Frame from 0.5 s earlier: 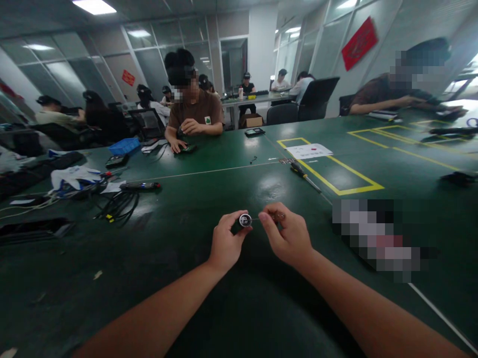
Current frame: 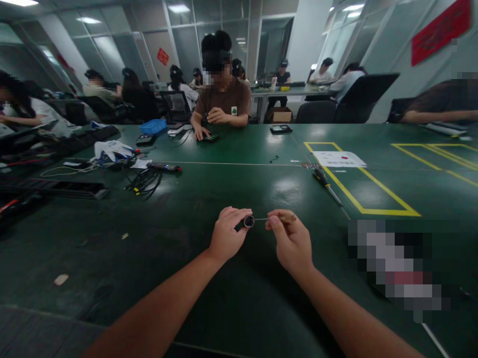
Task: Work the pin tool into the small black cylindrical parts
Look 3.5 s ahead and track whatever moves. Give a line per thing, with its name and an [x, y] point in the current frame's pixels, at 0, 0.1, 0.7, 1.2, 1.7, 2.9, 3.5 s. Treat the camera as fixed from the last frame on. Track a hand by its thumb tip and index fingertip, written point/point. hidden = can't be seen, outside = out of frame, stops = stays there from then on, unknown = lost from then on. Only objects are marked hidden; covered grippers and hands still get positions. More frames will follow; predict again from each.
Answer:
small screwdriver-like pin tool with clear amber handle: [273, 219] [270, 216] [265, 221] [263, 231] [258, 233] [259, 228] [263, 227]
small black cylinder with silver rim: [246, 223] [243, 222] [237, 216] [238, 222] [237, 220] [235, 220] [231, 218]
left hand: [250, 222]/[254, 213] [247, 222]/[251, 212] [241, 220]/[243, 209] [241, 223]/[246, 215] [241, 223]/[243, 213] [236, 223]/[241, 212] [230, 222]/[238, 208]
right hand: [271, 216]/[268, 216] [273, 211]/[269, 213] [266, 219]/[264, 216] [259, 230]/[256, 228] [254, 235]/[250, 233] [258, 230]/[255, 229] [261, 227]/[258, 226]

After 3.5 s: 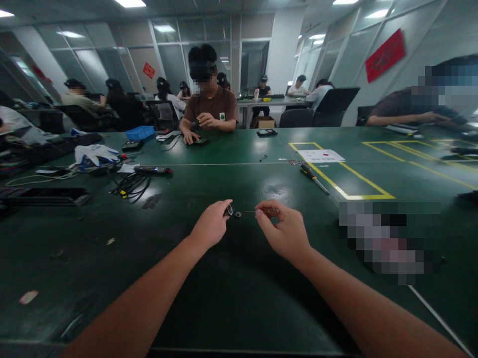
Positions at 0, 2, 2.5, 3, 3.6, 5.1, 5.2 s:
small screwdriver-like pin tool with clear amber handle: [261, 211] [260, 213] [260, 213] [264, 211] [281, 212] [261, 218] [260, 218]
small black cylinder with silver rim: hidden hidden hidden [108, 195] [243, 216] [240, 215] [239, 216]
right hand: [259, 211]/[256, 211] [257, 213]/[254, 215] [257, 214]/[253, 216] [260, 210]/[257, 211] [278, 204]/[276, 213] [256, 217]/[255, 219] [255, 218]/[252, 220]

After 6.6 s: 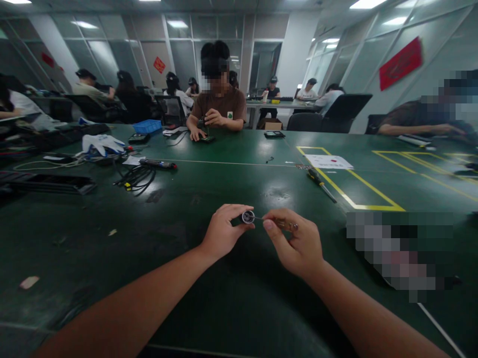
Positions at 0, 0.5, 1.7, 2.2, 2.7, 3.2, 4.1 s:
small screwdriver-like pin tool with clear amber handle: [273, 222] [269, 224] [268, 223] [266, 223] [263, 224] [247, 238] [246, 242]
right hand: [267, 220]/[264, 222] [262, 222]/[259, 222] [262, 223]/[260, 223] [262, 222]/[258, 222] [257, 224]/[252, 222] [241, 271]/[232, 238] [241, 275]/[234, 248]

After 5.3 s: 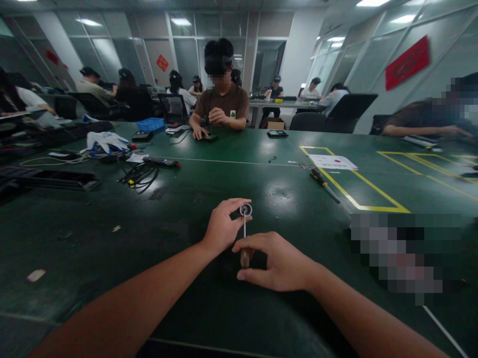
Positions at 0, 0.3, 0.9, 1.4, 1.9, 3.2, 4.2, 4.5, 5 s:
small screwdriver-like pin tool with clear amber handle: [245, 245] [248, 243] [251, 238] [244, 243] [248, 243] [247, 240] [250, 237] [247, 233] [254, 220]
left hand: [248, 216]/[252, 202] [247, 215]/[252, 202] [247, 216]/[252, 203] [247, 215]/[251, 201] [245, 214]/[250, 201] [244, 213]/[249, 199] [244, 212]/[248, 199] [242, 210]/[245, 197] [241, 209]/[244, 197]
right hand: [239, 278]/[232, 256] [242, 276]/[237, 256] [247, 262]/[237, 246] [240, 275]/[234, 257] [244, 272]/[237, 255] [243, 268]/[233, 251] [247, 235]/[239, 239] [243, 247]/[243, 235] [247, 233]/[242, 207]

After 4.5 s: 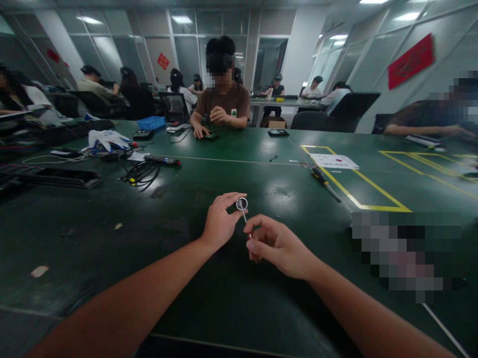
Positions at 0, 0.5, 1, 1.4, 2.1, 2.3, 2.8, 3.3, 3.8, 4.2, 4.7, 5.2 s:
small screwdriver-like pin tool with clear amber handle: [249, 231] [256, 218] [253, 233] [253, 233] [251, 235] [249, 232] [252, 235] [254, 234] [255, 222] [274, 211] [270, 212] [265, 220]
right hand: [245, 244]/[245, 233] [249, 231]/[244, 205] [246, 227]/[245, 242] [246, 226]/[246, 239] [244, 228]/[245, 239] [242, 230]/[247, 242] [245, 229]/[247, 241] [248, 225]/[248, 236] [258, 221]/[250, 227] [271, 215]/[270, 207] [267, 214]/[265, 210] [262, 224]/[255, 221]

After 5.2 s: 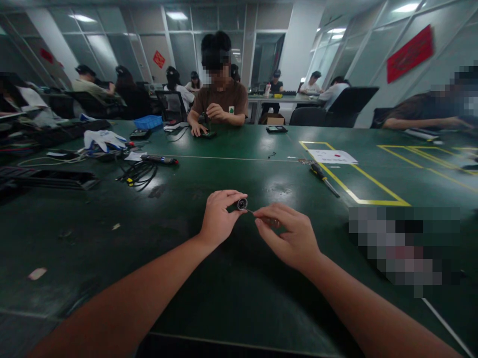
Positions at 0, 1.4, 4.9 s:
small screwdriver-like pin tool with clear amber handle: [262, 218] [258, 217] [274, 205]
right hand: [260, 222]/[253, 219] [254, 220]/[247, 214] [270, 205]/[266, 203]

